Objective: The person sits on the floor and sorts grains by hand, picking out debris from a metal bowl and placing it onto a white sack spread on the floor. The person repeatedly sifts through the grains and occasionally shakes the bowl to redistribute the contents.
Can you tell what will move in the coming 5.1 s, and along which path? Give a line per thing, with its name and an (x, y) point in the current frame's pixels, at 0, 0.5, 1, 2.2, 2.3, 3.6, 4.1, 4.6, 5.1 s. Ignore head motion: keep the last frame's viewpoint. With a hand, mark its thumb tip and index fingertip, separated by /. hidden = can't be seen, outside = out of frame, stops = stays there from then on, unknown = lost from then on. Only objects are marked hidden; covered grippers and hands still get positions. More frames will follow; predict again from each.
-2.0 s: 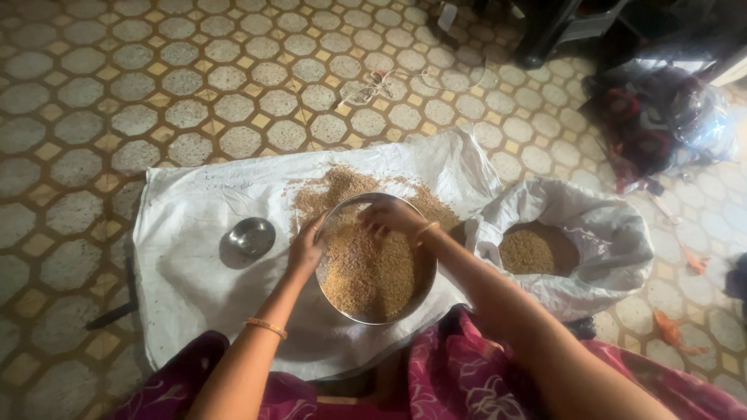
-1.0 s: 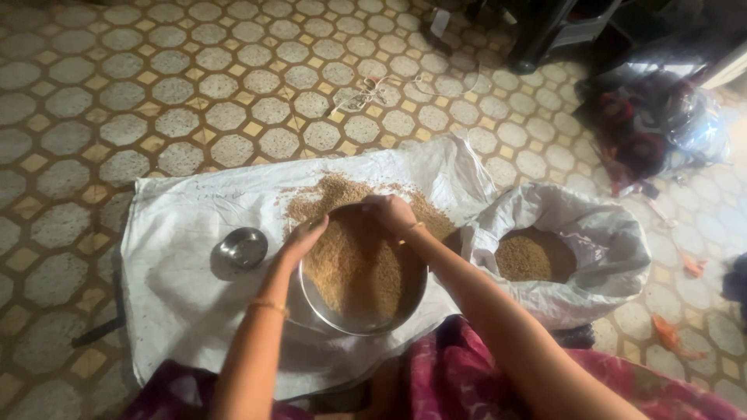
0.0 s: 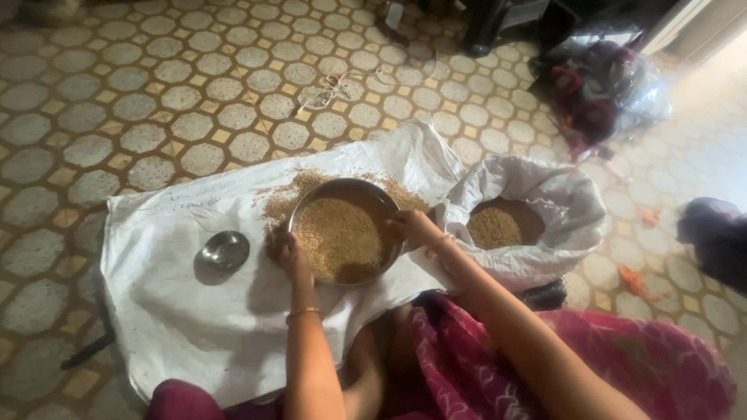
round metal sieve bowl of grains: (345, 232) (353, 236) (353, 239) (356, 238) (355, 238) (354, 246) stops
left hand: (293, 233)/(285, 231) (301, 220)/(297, 222) (302, 224)/(296, 220) (300, 223)/(296, 216) (301, 222)/(297, 214) (302, 221)/(302, 211) stops
right hand: (390, 223)/(391, 222) (356, 279)/(361, 280) (356, 253)/(345, 250) (368, 245)/(356, 233) (357, 238)/(349, 241) (345, 297)/(336, 296) (355, 252)/(353, 259) (376, 233)/(370, 234) (355, 264)/(348, 262)

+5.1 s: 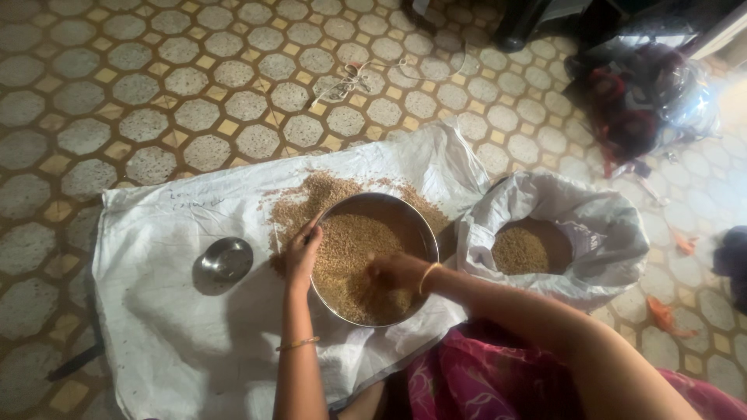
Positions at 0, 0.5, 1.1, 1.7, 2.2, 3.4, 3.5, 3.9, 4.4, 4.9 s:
right hand: (372, 279)/(364, 275) (363, 285)/(357, 294) (352, 282)/(348, 294) (341, 291)/(340, 301) (337, 287)/(330, 296) (346, 283)/(342, 297) (348, 284)/(344, 295) (358, 264)/(352, 271) (371, 226)/(358, 233) (352, 257)/(341, 254)

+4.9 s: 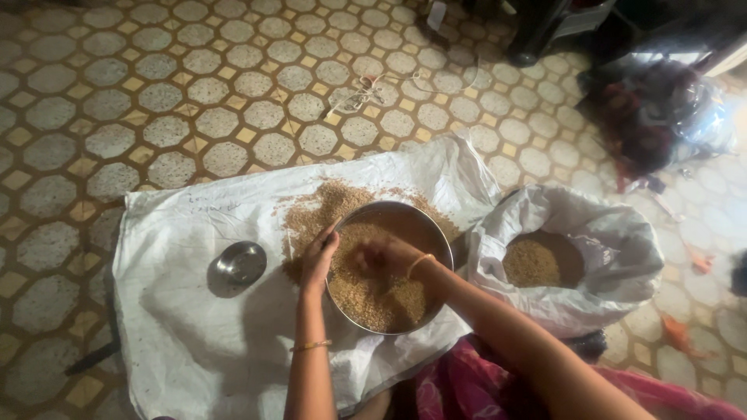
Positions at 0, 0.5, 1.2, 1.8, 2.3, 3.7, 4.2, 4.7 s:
round metal sieve bowl of grains: (389, 267) (388, 265) (391, 269) (389, 268) (390, 269) (376, 275) stops
right hand: (365, 261)/(355, 258) (359, 273)/(355, 283) (366, 222)/(357, 226) (371, 226)/(360, 232) (364, 255)/(358, 257) (386, 228)/(379, 230) (351, 302)/(349, 306) (368, 288)/(339, 281)

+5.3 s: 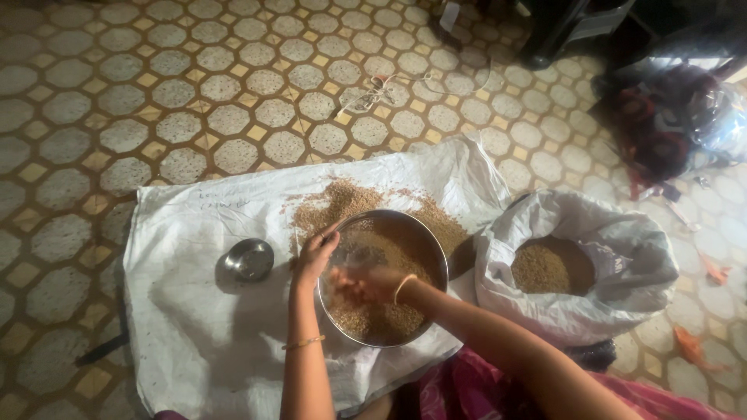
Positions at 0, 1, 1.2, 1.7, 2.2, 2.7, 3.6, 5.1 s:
round metal sieve bowl of grains: (383, 278) (379, 280) (379, 278) (372, 284) (367, 286) (373, 286) stops
right hand: (345, 276)/(342, 287) (397, 222)/(400, 211) (423, 232)/(415, 226) (347, 226)/(345, 217) (359, 266)/(348, 260) (351, 253)/(340, 254) (357, 307)/(348, 302) (364, 310)/(353, 299)

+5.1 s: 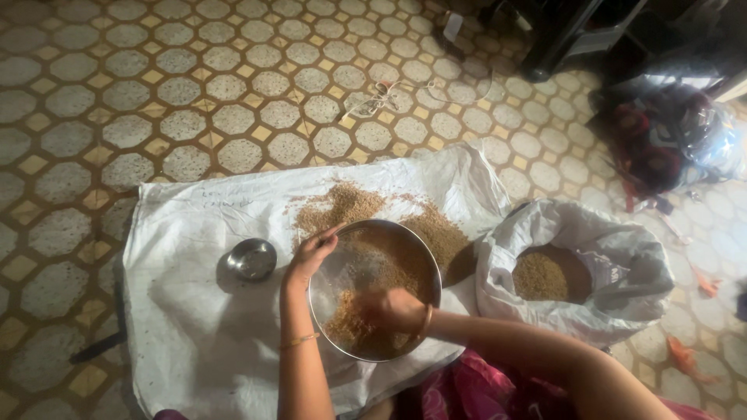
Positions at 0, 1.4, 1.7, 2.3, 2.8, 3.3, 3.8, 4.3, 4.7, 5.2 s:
round metal sieve bowl of grains: (375, 291) (375, 286) (380, 260) (415, 258) (399, 253) (386, 261) (380, 293) (387, 286) (370, 283) (380, 288)
left hand: (338, 236)/(343, 225) (333, 242)/(335, 228) (322, 236)/(318, 224) (360, 236)/(348, 242) (342, 242)/(339, 238) (327, 242)/(325, 238) (334, 244)/(332, 239) (348, 231)/(348, 229) (326, 235)/(326, 229) (341, 240)/(339, 231)
right hand: (363, 315)/(352, 304) (411, 255)/(409, 253) (433, 240)/(425, 245) (468, 225)/(452, 231) (459, 215)/(436, 227) (442, 216)/(424, 227) (422, 240)/(415, 259) (424, 234)/(414, 227) (415, 233)/(408, 226) (371, 263)/(361, 262)

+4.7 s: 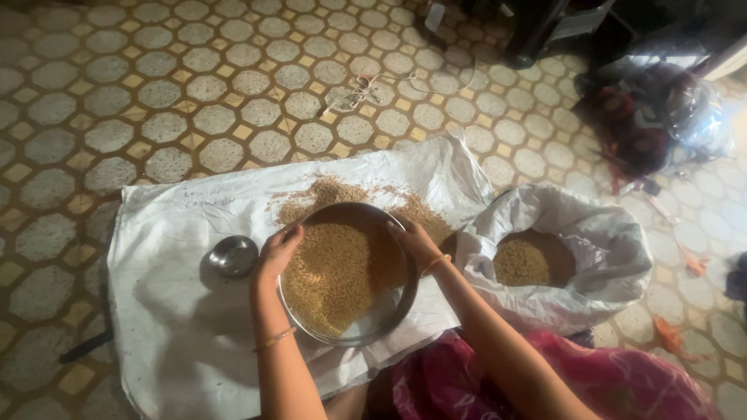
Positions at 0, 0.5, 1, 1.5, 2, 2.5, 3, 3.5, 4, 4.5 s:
round metal sieve bowl of grains: (347, 274) (358, 279) (361, 275) (359, 280) stops
left hand: (301, 229)/(302, 223) (317, 233)/(316, 225) (316, 234)/(317, 223) (319, 232)/(320, 221) (320, 231)/(323, 222) (319, 231)/(323, 221) (318, 235)/(322, 226) (317, 236)/(316, 230) (320, 235)/(322, 226) (320, 236)/(323, 223)
right hand: (389, 223)/(383, 217) (343, 254)/(332, 254) (372, 279)/(362, 272) (345, 264)/(339, 258) (316, 260)/(318, 256) (331, 251)/(335, 246) (342, 239)/(344, 243) (274, 205)/(271, 204) (368, 246)/(362, 242) (347, 281)/(339, 280)

